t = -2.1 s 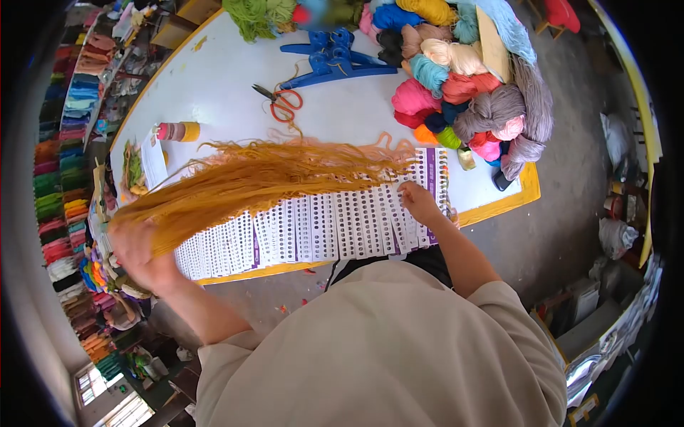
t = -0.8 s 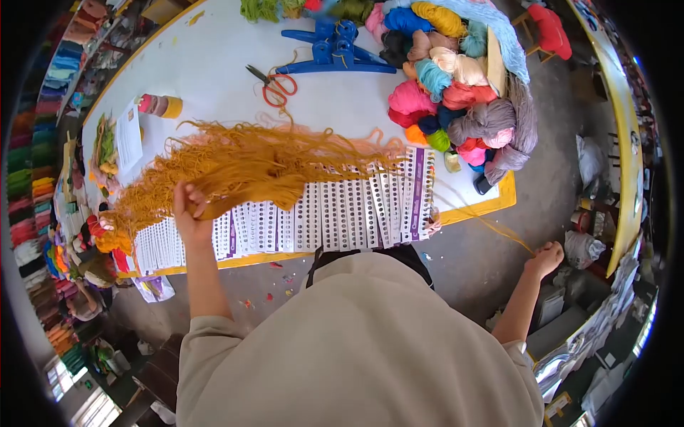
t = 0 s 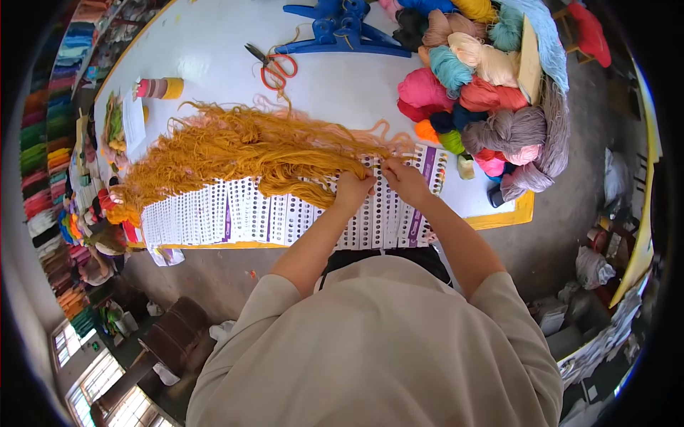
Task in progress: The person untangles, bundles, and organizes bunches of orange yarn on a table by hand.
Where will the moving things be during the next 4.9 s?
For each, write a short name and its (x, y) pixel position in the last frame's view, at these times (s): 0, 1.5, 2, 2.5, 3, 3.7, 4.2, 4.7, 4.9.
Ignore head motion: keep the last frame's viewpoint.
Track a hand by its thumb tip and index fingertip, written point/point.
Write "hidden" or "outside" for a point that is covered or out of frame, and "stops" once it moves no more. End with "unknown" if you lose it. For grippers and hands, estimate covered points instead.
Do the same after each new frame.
bundle of orange yarn: (308, 173) (263, 161) (275, 185) (247, 228) (222, 245) (215, 250) (218, 245) (227, 238) (226, 241)
left hand: (375, 177)/(374, 180) (229, 150)/(231, 156) (278, 177)/(320, 170) (261, 265)/(306, 226) (253, 270)/(266, 257) (244, 270)/(261, 257) (251, 267)/(264, 255) stops
right hand: (385, 173)/(387, 171) (380, 179)/(389, 171) (372, 172)/(377, 166) (295, 243)/(297, 235) (270, 276)/(269, 269) (266, 278)/(264, 272) (276, 269)/(271, 260) (275, 264)/(275, 245) (281, 262)/(278, 246)

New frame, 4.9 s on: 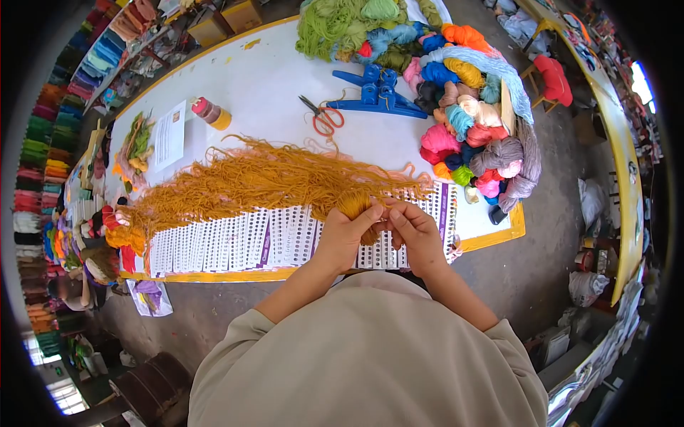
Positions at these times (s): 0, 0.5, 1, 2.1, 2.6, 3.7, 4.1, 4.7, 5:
bundle of orange yarn: (344, 200) (348, 202) (351, 201) (350, 201) (349, 204) (347, 208) (340, 206) (335, 192) (298, 197)
left hand: (380, 208)/(384, 205) (382, 213)/(387, 207) (386, 209)/(393, 206) (384, 206)/(392, 205) (381, 207)/(392, 204) (380, 213)/(391, 211) (376, 215)/(384, 209) (343, 185)/(352, 192) (228, 181)/(229, 186)
right hand: (393, 214)/(384, 208) (395, 220)/(386, 216) (395, 221)/(385, 219) (399, 218)/(388, 213) (398, 221)/(393, 219) (390, 225)/(389, 217) (387, 225)/(387, 219) (438, 225)/(434, 229) (544, 241)/(542, 244)

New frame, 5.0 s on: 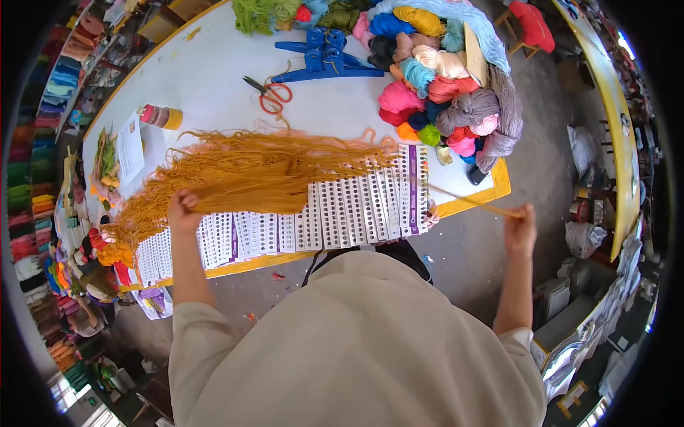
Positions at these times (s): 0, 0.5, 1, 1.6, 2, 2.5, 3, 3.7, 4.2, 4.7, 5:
bundle of orange yarn: (251, 187) (311, 170) (321, 171) (321, 168) (312, 168) (316, 166) (320, 170) (312, 168) (258, 163) (308, 160) (304, 165)
left hand: (179, 188)/(180, 193) (354, 166)/(359, 169) (380, 170)/(381, 176) (377, 174)/(375, 181) (357, 167)/(359, 172) (364, 163)/(365, 166) (386, 177)/(388, 171) (347, 171)/(351, 177) (214, 151)/(225, 154) (327, 152)/(347, 150) (335, 159)/(355, 147)
right hand: (531, 207)/(528, 211) (418, 180)/(416, 180) (389, 170)/(391, 167) (387, 167)/(393, 169) (386, 166)/(389, 171) (385, 173)/(390, 172) (386, 173)/(390, 171) (386, 180)/(390, 172) (385, 179)/(390, 172) (381, 172)/(383, 165) (353, 175)/(349, 168)

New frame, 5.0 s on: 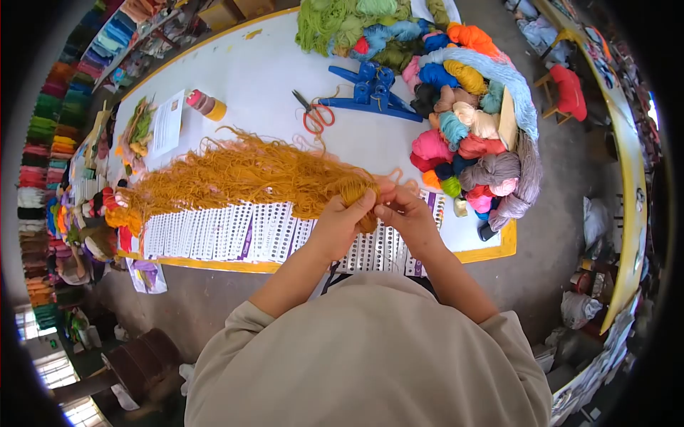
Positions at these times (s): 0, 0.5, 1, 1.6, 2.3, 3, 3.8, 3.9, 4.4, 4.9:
bundle of orange yarn: (340, 190) (342, 189) (339, 190) (344, 191) (348, 196) (352, 196) (355, 196) (356, 195) (360, 193) (360, 188)
left hand: (369, 192)/(387, 186) (384, 200)/(394, 198) (379, 196)/(389, 197) (386, 202)/(396, 198) (382, 194)/(405, 202) (384, 197)/(398, 203) (393, 202)/(409, 200) (394, 205)/(406, 199) (400, 207)/(406, 197) (398, 199)/(406, 196)
right hand: (379, 209)/(377, 202) (393, 212)/(393, 210) (395, 209)/(394, 207) (398, 214)/(397, 210) (409, 212)/(405, 210) (417, 213)/(411, 215) (406, 213)/(405, 213) (406, 214)/(406, 214) (407, 212)/(406, 213) (407, 206)/(404, 207)

